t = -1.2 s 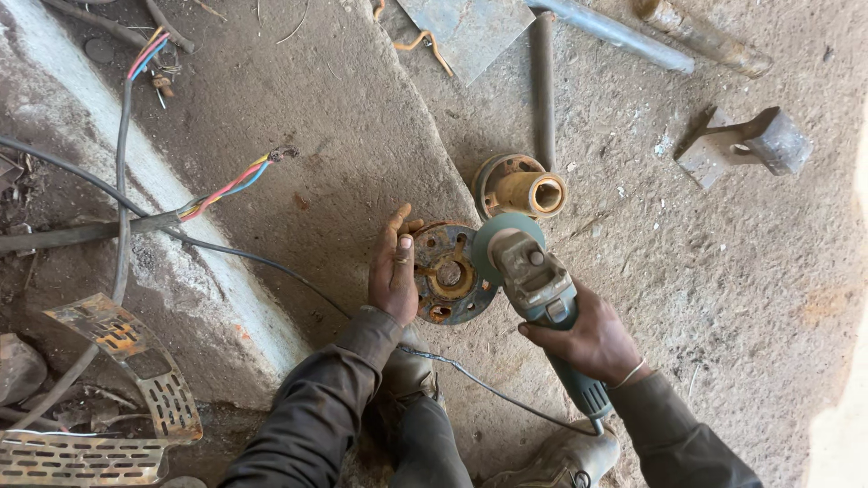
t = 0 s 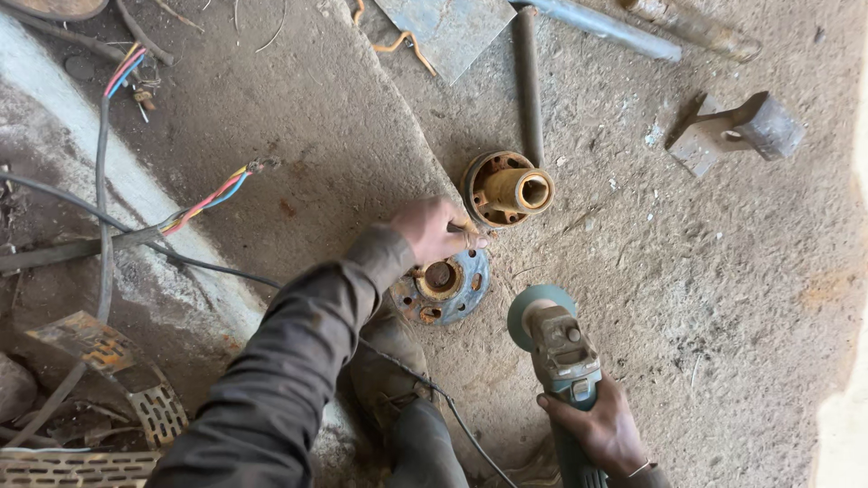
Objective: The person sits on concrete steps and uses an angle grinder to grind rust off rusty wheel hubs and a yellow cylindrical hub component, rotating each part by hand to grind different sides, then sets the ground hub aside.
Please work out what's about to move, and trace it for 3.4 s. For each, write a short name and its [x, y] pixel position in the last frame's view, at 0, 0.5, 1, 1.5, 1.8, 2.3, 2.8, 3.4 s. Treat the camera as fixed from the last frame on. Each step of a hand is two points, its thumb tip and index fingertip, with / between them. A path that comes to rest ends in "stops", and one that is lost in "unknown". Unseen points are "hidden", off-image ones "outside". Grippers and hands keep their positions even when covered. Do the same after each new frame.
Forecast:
teal and grey angle grinder: [570, 377] [553, 352] [534, 338] [523, 366] [534, 328] [528, 344] [527, 309] [524, 363]
left hand: [486, 244]/[468, 237] [441, 238]/[436, 226] [444, 231]/[443, 229] [444, 231]/[447, 229] [444, 230]/[447, 228] [446, 230]/[447, 228] [410, 204]/[418, 190] [430, 214]/[425, 201]
right hand: [544, 402]/[559, 376] [529, 382]/[547, 347] [514, 373]/[530, 325] [503, 395]/[528, 344] [513, 362]/[537, 313] [504, 378]/[532, 334] [507, 346]/[533, 300] [503, 395]/[526, 349]

